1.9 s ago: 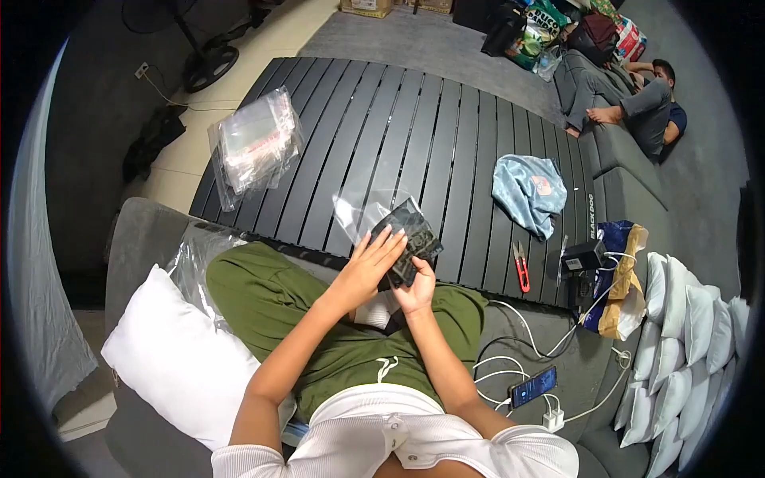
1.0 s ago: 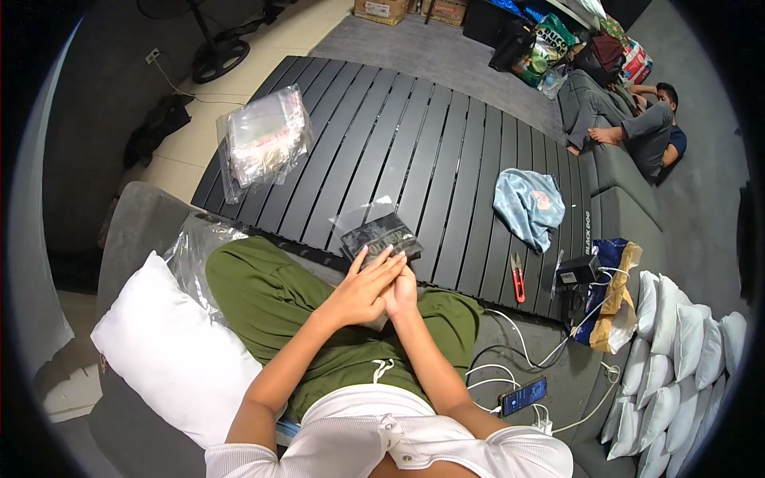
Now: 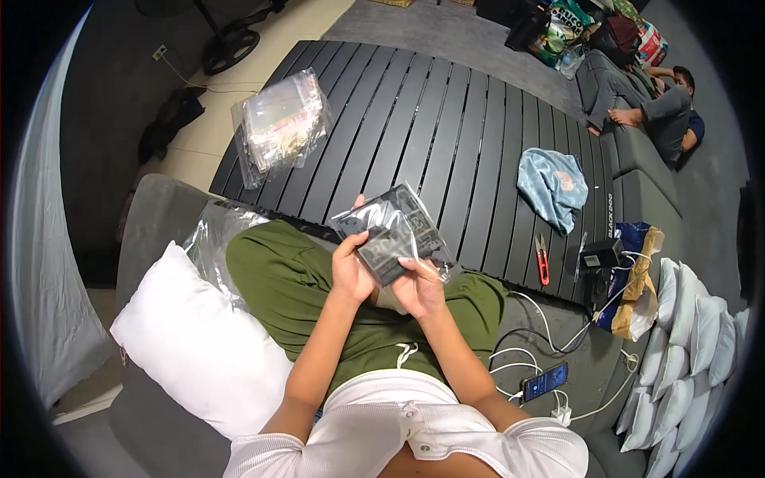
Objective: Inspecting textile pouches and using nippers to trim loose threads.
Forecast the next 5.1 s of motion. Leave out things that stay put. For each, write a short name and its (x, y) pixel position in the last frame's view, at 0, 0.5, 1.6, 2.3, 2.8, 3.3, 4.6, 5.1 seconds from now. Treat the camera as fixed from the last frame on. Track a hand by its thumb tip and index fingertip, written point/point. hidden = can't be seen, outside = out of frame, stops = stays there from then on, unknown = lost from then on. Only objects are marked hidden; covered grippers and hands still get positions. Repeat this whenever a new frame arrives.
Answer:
camouflage POLICE fabric in clear plastic bag: (393, 234) (377, 247) (423, 236) (414, 231) (416, 232) (421, 230) (422, 221) (418, 230)
left hand: (364, 235)/(363, 199) (335, 245)/(366, 209) (410, 197)/(402, 195) (396, 190)/(398, 185) (403, 191)/(404, 187) (393, 186)/(395, 189) (422, 250)/(429, 249) (394, 192)/(386, 187)
right hand: (403, 263)/(394, 238) (440, 266)/(447, 252) (456, 208)/(454, 207) (404, 188)/(408, 183) (414, 188)/(422, 188) (558, 210)/(553, 207) (418, 275)/(412, 272) (450, 199)/(451, 201)

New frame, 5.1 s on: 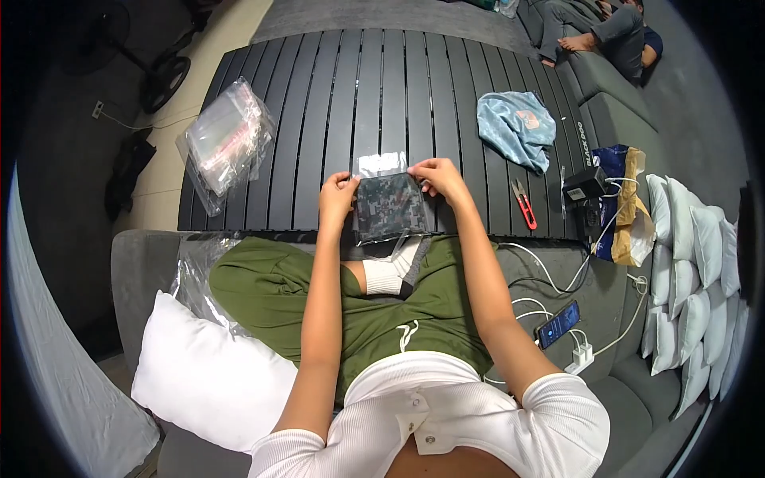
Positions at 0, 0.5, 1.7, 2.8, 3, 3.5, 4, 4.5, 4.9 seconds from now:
camouflage POLICE fabric in clear plastic bag: (390, 207) (396, 201) (401, 214) (398, 206) stops
left hand: (355, 175)/(347, 172) (362, 190)/(362, 181) (366, 176)/(368, 178) (359, 175)/(360, 172) (359, 179)/(359, 176) (359, 188)/(361, 186) (363, 196)/(365, 192) stops
right hand: (414, 167)/(416, 169) (436, 180)/(434, 178) (424, 169)/(422, 169) (428, 169)/(426, 167) (428, 171)/(425, 168) (434, 177)/(431, 174) (439, 183)/(435, 179) (440, 190)/(434, 185) (445, 193)/(435, 188)

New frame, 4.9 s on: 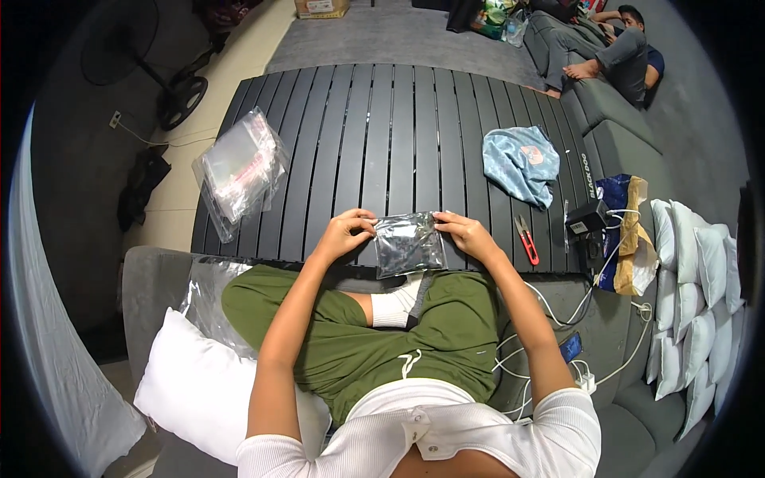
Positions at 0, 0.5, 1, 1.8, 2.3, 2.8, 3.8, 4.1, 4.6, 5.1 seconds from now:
camouflage POLICE fabric in clear plastic bag: (409, 244) (404, 244) (402, 243) (399, 242) (410, 202) (414, 235) (412, 233) (409, 235) (408, 234) (383, 262)
left hand: (369, 233)/(372, 230) (367, 229)/(370, 230) (364, 233)/(361, 218) (360, 226)/(350, 212) (364, 228)/(369, 216) (390, 227)/(385, 205) (400, 232)/(387, 207) (354, 261)/(356, 251) (398, 273)/(390, 278) (376, 294)/(380, 289)
right hand: (449, 230)/(440, 226) (448, 232)/(436, 226) (443, 232)/(433, 223) (427, 217)/(433, 205) (462, 223)/(464, 219) (441, 231)/(442, 211) (412, 236)/(435, 204) (439, 228)/(448, 206) (415, 255)/(420, 224) (396, 293)/(391, 272)

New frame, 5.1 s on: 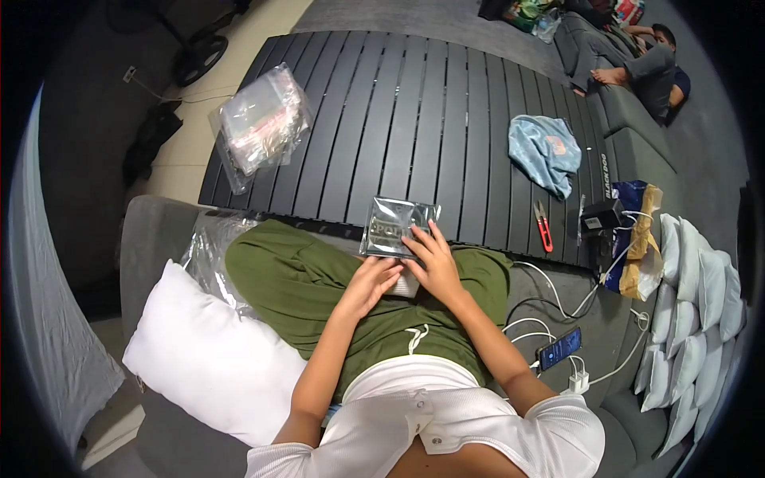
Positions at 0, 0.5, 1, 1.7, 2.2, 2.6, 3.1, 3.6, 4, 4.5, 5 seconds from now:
camouflage POLICE fabric in clear plastic bag: (399, 228) (364, 260) (339, 238) hidden hidden hidden hidden hidden hidden hidden hidden
light blue fabric sleeve with dark trim: (544, 152) (544, 152) (544, 152) (544, 152) (544, 152) (468, 150) (446, 206) (415, 188) (412, 184) (392, 183) (396, 184)
left hand: (389, 261)/(392, 257) (350, 266)/(356, 263) (357, 276)/(354, 264) (378, 273)/(384, 253) (385, 223)/(388, 209) (440, 162)/(426, 111) (362, 211)/(360, 208) (322, 180)/(312, 171) (302, 176)/(297, 164) (433, 175)/(432, 161) (289, 207)/(284, 194)
right hand: (409, 262)/(407, 239) (381, 278)/(380, 266) (357, 237)/(360, 237) (367, 239)/(369, 237) (497, 153)/(506, 152) (491, 134)/(485, 135) (506, 155)/(503, 161) (471, 183)/(477, 166) (494, 153)/(494, 156) (541, 164)/(537, 172) (414, 253)/(412, 241)

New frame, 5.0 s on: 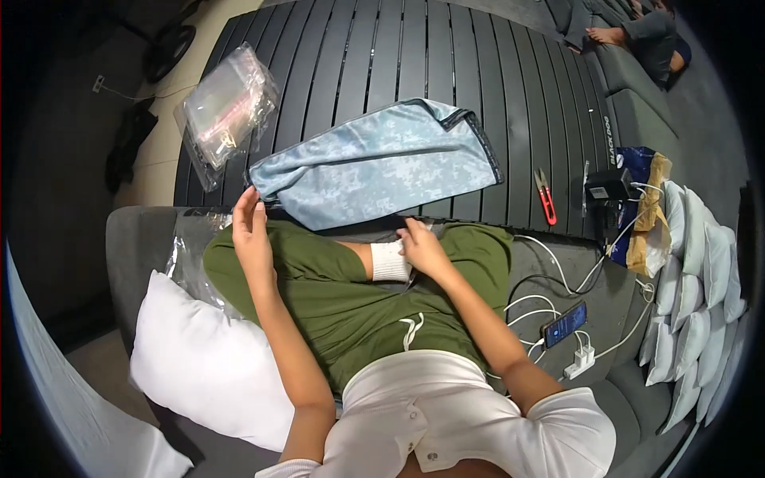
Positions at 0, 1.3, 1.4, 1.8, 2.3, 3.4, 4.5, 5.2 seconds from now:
light blue fabric sleeve with dark trim: (374, 164) (368, 164) (371, 165) (354, 168) (369, 186) (403, 172) (389, 257) (334, 283)
red thread nippers: (545, 197) (545, 197) (545, 197) (545, 197) hidden (516, 179) (458, 231) (509, 208)
left hand: (259, 203)/(253, 189) (249, 172)/(247, 177) (249, 170)/(245, 173) (240, 174)/(242, 179) (265, 225)/(250, 199) (333, 245)/(288, 193) (317, 327)/(213, 223) (202, 360)/(141, 297)
right hand: (404, 233)/(400, 220) (386, 245)/(378, 236) (411, 180)/(403, 175) (434, 117)/(444, 111) (511, 115)/(512, 111) (509, 190)/(506, 173) (399, 261)/(432, 244) (503, 223)/(518, 208)

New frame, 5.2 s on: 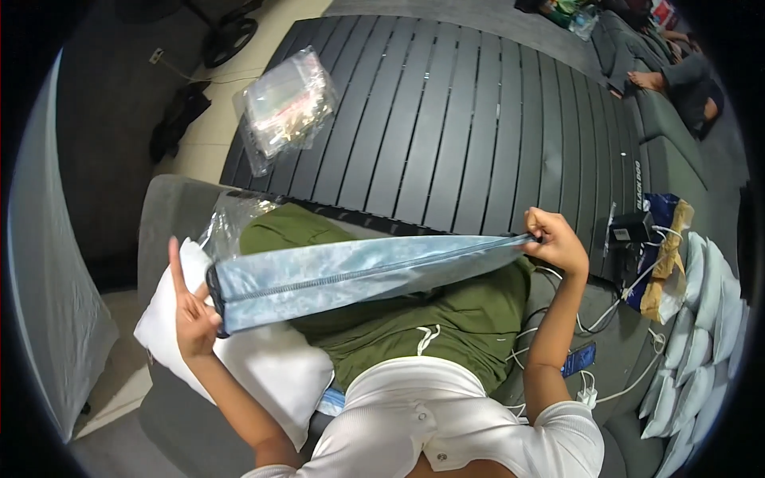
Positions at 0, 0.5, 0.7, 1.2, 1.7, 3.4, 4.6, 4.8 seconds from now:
light blue fabric sleeve with dark trim: (365, 272) (396, 274) (390, 290) (371, 294) (394, 298) (400, 300) (415, 291) (406, 296)
red thread nippers: (534, 234) (548, 253) (537, 268) (535, 254) (555, 240) (498, 230) (516, 207) (488, 184)
left hand: (222, 319)/(175, 251) (354, 224)/(356, 189) (479, 244)/(495, 212) (455, 242)/(461, 232) (457, 243)/(462, 254) (409, 251)/(408, 246) (414, 261)/(416, 267) (431, 251)/(436, 255)
right hand: (527, 248)/(542, 235) (508, 245)/(530, 254) (494, 238)/(518, 256) (483, 236)/(513, 255) (491, 250)/(524, 255) (457, 275)/(489, 247) (473, 263)/(497, 228) (468, 183)/(474, 197)

